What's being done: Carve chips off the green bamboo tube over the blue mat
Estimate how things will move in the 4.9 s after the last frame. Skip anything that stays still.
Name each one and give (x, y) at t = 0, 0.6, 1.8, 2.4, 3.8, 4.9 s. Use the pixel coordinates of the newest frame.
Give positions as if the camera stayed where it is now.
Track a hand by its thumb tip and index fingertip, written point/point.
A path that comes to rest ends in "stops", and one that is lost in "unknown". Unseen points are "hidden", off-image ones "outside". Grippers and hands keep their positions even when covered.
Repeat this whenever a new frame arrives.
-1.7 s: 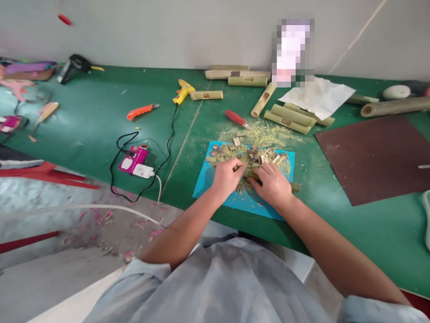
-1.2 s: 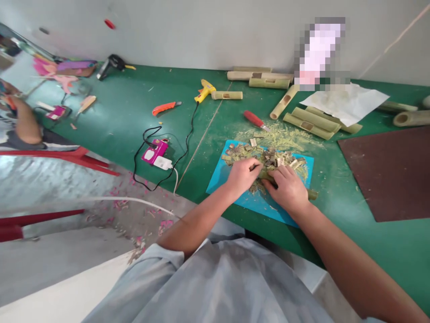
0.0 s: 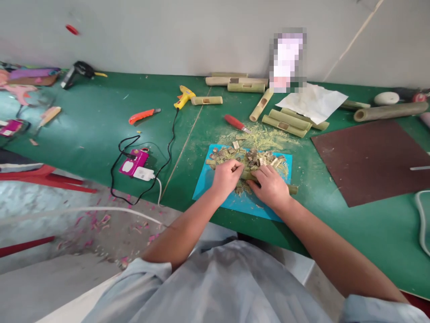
small dark blue sandpaper piece: (239, 169) (238, 171) (240, 168) (235, 168) (229, 171) (229, 171)
left hand: (241, 168)/(241, 173) (243, 169)/(241, 175) (243, 167)/(242, 172) (237, 162)/(239, 165) (187, 166)/(185, 159) (197, 168)/(199, 163)
right hand: (249, 180)/(251, 180) (248, 181)/(250, 181) (248, 181)/(251, 180) (248, 181)/(251, 180) (285, 85)/(320, 72) (286, 110)/(300, 95)

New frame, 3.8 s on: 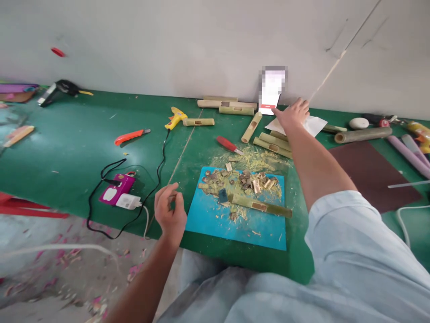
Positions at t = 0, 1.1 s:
left hand: (178, 193)/(176, 186) (190, 195)/(192, 188)
right hand: (273, 109)/(302, 100) (276, 137)/(287, 123)

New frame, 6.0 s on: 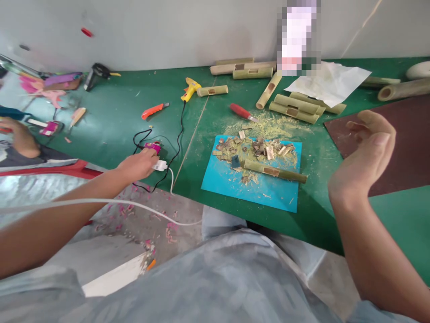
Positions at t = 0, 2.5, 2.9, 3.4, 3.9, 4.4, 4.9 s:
white charger with cable: (159, 165) (128, 155) (132, 155) (135, 154) (139, 153) stops
left hand: (154, 165)/(156, 165) (144, 155)/(134, 158) (147, 156)/(139, 156) unknown
right hand: (388, 139)/(365, 114) (294, 155)/(297, 149) (282, 160)/(283, 155) (285, 159)/(286, 154) (280, 167)/(285, 160) (274, 174)/(276, 166) (272, 173)/(274, 167)

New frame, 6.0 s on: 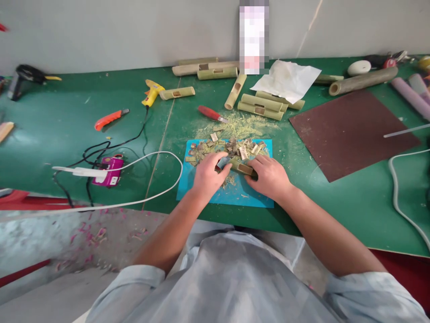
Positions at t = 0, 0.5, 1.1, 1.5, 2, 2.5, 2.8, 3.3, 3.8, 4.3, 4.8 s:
small dark blue sandpaper piece: (224, 162) (227, 157) (224, 156) (229, 160) (229, 159) (229, 158) (230, 160) (231, 160) (232, 161) (233, 162) hidden

